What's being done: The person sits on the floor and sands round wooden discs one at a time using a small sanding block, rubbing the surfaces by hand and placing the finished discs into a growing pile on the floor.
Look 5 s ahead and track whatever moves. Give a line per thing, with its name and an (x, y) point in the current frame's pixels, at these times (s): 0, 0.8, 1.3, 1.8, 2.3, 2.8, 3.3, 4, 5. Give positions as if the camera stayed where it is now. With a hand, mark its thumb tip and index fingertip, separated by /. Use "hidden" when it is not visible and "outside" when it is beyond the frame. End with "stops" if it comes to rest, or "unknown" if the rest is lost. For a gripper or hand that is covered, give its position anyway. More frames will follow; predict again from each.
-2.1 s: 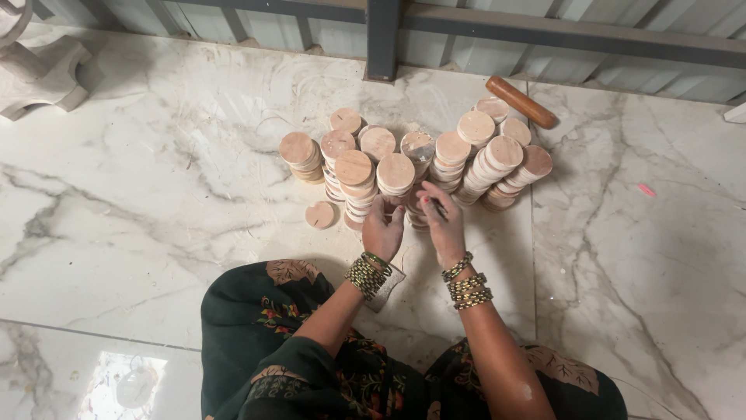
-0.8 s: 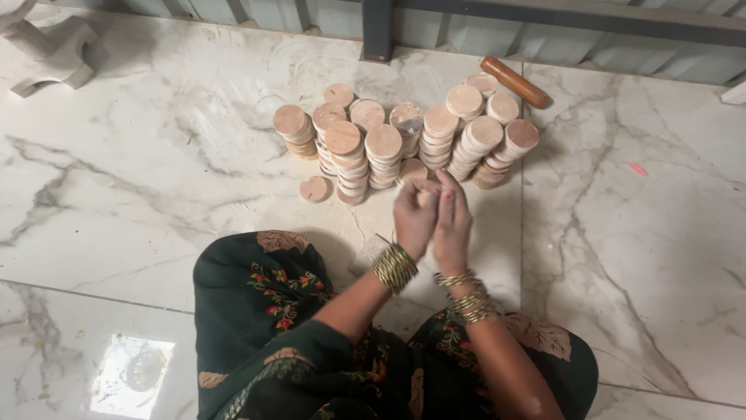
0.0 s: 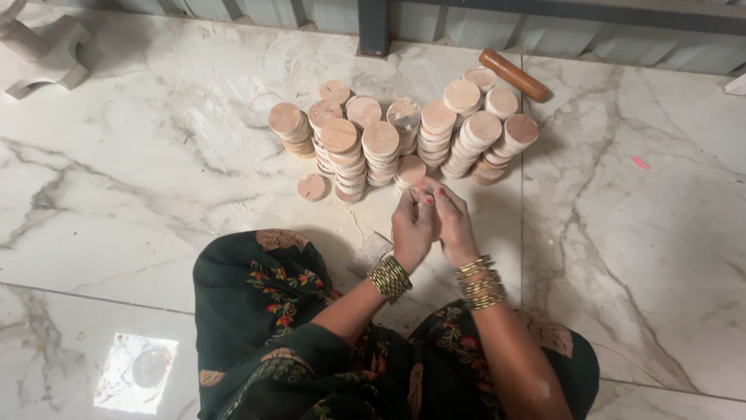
small grey sandpaper piece: hidden hidden hidden hidden hidden (438, 210) (459, 211) (463, 207) (488, 203)
pale wooden disc: (430, 210) (437, 191) (422, 187) (429, 205) (431, 197) (385, 216) (312, 180) (319, 180) (319, 180)
left hand: (426, 198)/(428, 200) (427, 175)/(424, 180) (415, 169)/(411, 180) (420, 184)/(409, 175) (428, 184)/(429, 183) (382, 203)/(385, 198) (305, 186)/(298, 171) (405, 212)/(409, 189) (474, 154)/(484, 130)
right hand: (442, 184)/(424, 176) (440, 197)/(449, 175) (437, 198)/(431, 179) (449, 185)/(436, 172) (448, 198)/(448, 180) (453, 188)/(435, 181) (474, 191)/(456, 183) (478, 189)/(464, 180) (508, 186)/(495, 173)

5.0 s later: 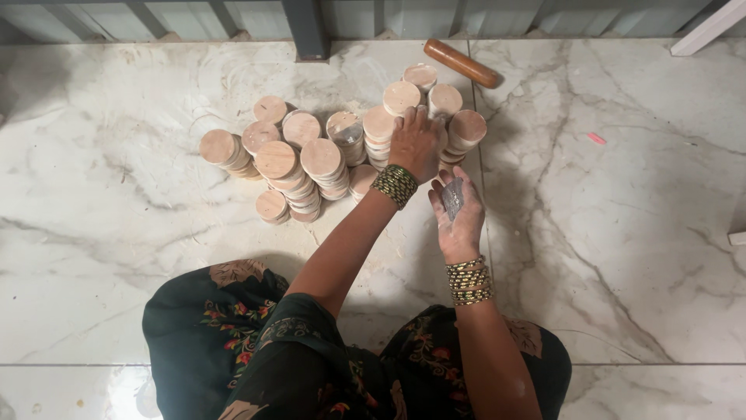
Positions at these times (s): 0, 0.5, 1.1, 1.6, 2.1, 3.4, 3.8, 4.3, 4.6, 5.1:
small grey sandpaper piece: (451, 198) (418, 187) hidden hidden hidden hidden (389, 189) (440, 182) (446, 183) (471, 191)
pale wooden disc: (424, 126) (407, 207) (351, 190) (344, 192) (343, 187) (377, 210) (396, 222) (277, 207) (276, 196) (271, 198)
left hand: (431, 149)/(438, 124) (408, 188)/(402, 189) (364, 173)/(363, 171) (352, 177)/(352, 176) (349, 169)/(349, 169) (385, 196)/(385, 195) (398, 206)/(400, 203) (276, 206)/(261, 207) (273, 201)/(260, 192) (285, 186)/(261, 176)
right hand: (468, 180)/(455, 166) (433, 178)/(418, 166) (369, 204)/(372, 175) (354, 214)/(355, 184) (353, 212)/(352, 183) (385, 174)/(369, 167) (400, 176)/(379, 174) (456, 161)/(439, 148) (465, 161)/(448, 149) (490, 173)/(481, 162)

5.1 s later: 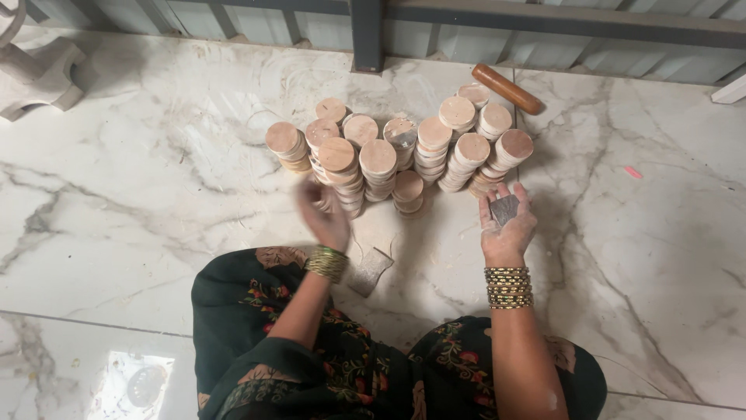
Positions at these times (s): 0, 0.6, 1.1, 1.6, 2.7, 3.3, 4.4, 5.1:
small grey sandpaper piece: (504, 210) (509, 218) (507, 214) (443, 200) hidden hidden hidden (485, 199)
pale wooden disc: (472, 148) (468, 144) (487, 185) (438, 223) (422, 220) (402, 205) (396, 201) (307, 196)
left hand: (331, 184)/(311, 171) (463, 177)/(478, 146) (476, 201)/(483, 159) (448, 235)/(436, 213) (430, 210)/(429, 208) (412, 199)/(404, 192) (406, 192)/(395, 190) (295, 196)/(289, 190)
right hand: (525, 194)/(515, 184) (535, 207)/(522, 193) (530, 198)/(517, 185) (457, 191)/(442, 179) (438, 191)/(420, 185) (434, 196)/(419, 186) (420, 204)/(412, 185) (501, 177)/(484, 168)

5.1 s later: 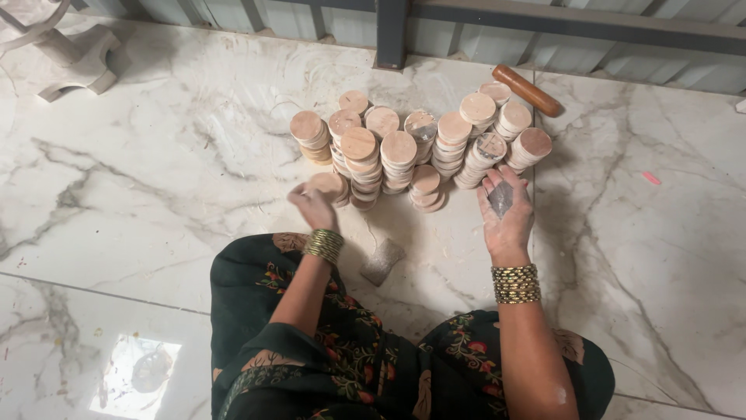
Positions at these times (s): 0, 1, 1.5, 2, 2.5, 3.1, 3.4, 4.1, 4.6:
small grey sandpaper piece: (500, 198) (503, 187) (503, 180) (483, 198) (457, 222) hidden hidden hidden hidden
wooden disc with grey patches: (491, 146) (491, 146) (490, 151) (494, 155) (433, 212) (443, 204) (431, 201) (421, 206) (437, 209)
left hand: (311, 187)/(306, 182) (293, 181)/(279, 177) (327, 172)/(313, 156) (423, 185)/(423, 170) (427, 201)/(428, 180) (450, 206)/(446, 205) (432, 194)/(432, 195) (429, 204)/(427, 203) (444, 209)/(445, 212)
right hand: (517, 177)/(500, 167) (488, 182)/(504, 169) (487, 175)/(504, 163) (479, 169)/(502, 160) (439, 228)/(439, 201) (460, 199)/(449, 184) (443, 210)/(440, 194) (434, 208)/(430, 192) (460, 199)/(441, 188)

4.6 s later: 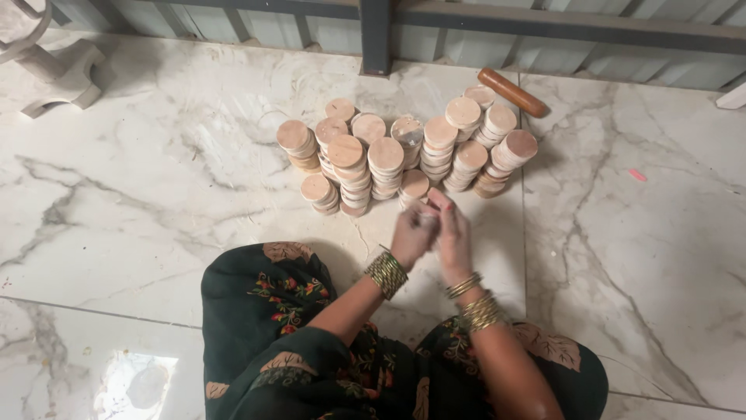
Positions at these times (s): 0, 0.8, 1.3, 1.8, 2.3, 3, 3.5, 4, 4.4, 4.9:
small grey sandpaper piece: hidden (476, 220) (478, 224) (484, 226) (497, 227) (498, 211) hidden hidden hidden hidden
wooden disc with grey patches: (427, 213) (310, 186) (320, 184) stops
reddish-brown wooden disc: (521, 144) (521, 144) (521, 144) (521, 144) (523, 142) (481, 215) (416, 204) (421, 210) (411, 202) (399, 211)
left hand: (434, 213)/(436, 216) (305, 190)/(293, 182) (306, 196)/(298, 190) (448, 222)/(452, 206) (512, 175)/(540, 140) (501, 229)/(474, 214) (426, 194)/(427, 198) (431, 195)/(428, 203) (414, 193)/(414, 198) (414, 196)/(407, 198)
right hand: (449, 203)/(431, 192) (497, 198)/(471, 192) (498, 203)/(475, 197) (506, 210)/(485, 199) (526, 216)/(505, 200) (523, 200)/(495, 188) (436, 206)/(431, 184) (441, 200)/(432, 185) (429, 207)/(420, 190) (423, 211)/(417, 193)

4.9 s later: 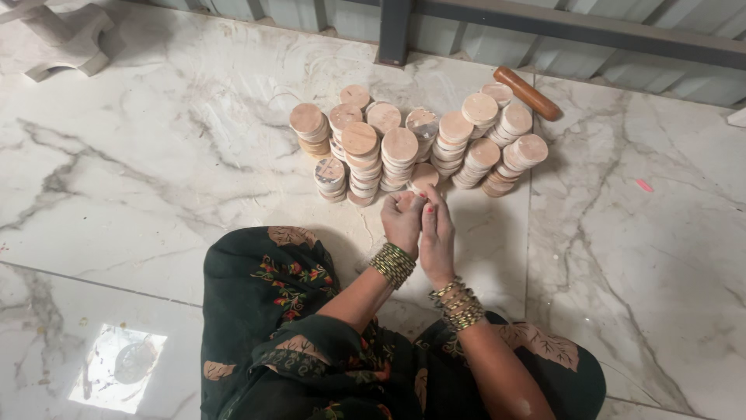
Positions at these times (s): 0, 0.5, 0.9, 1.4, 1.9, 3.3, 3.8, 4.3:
small grey sandpaper piece: hidden (465, 209) (504, 210) (507, 217) hidden hidden hidden hidden
reddish-brown wooden disc: (409, 203) (387, 195) (318, 175) (326, 169) stops
pale wooden disc: (530, 148) (530, 148) (530, 148) (530, 148) (531, 153) (440, 203) (440, 214) (425, 202)
left hand: (422, 190)/(414, 192) (372, 189)/(380, 184) (313, 181)/(301, 170) (320, 178)/(306, 172) (341, 209)/(357, 230) (437, 196)/(440, 197) (437, 208)/(438, 198) (431, 198)/(431, 196)
right hand: (431, 205)/(426, 187) (487, 189)/(460, 180) (538, 194)/(504, 181) (537, 203)/(509, 191) (518, 164)/(547, 149) (462, 203)/(447, 188) (467, 199)/(445, 188) (454, 203)/(438, 189)

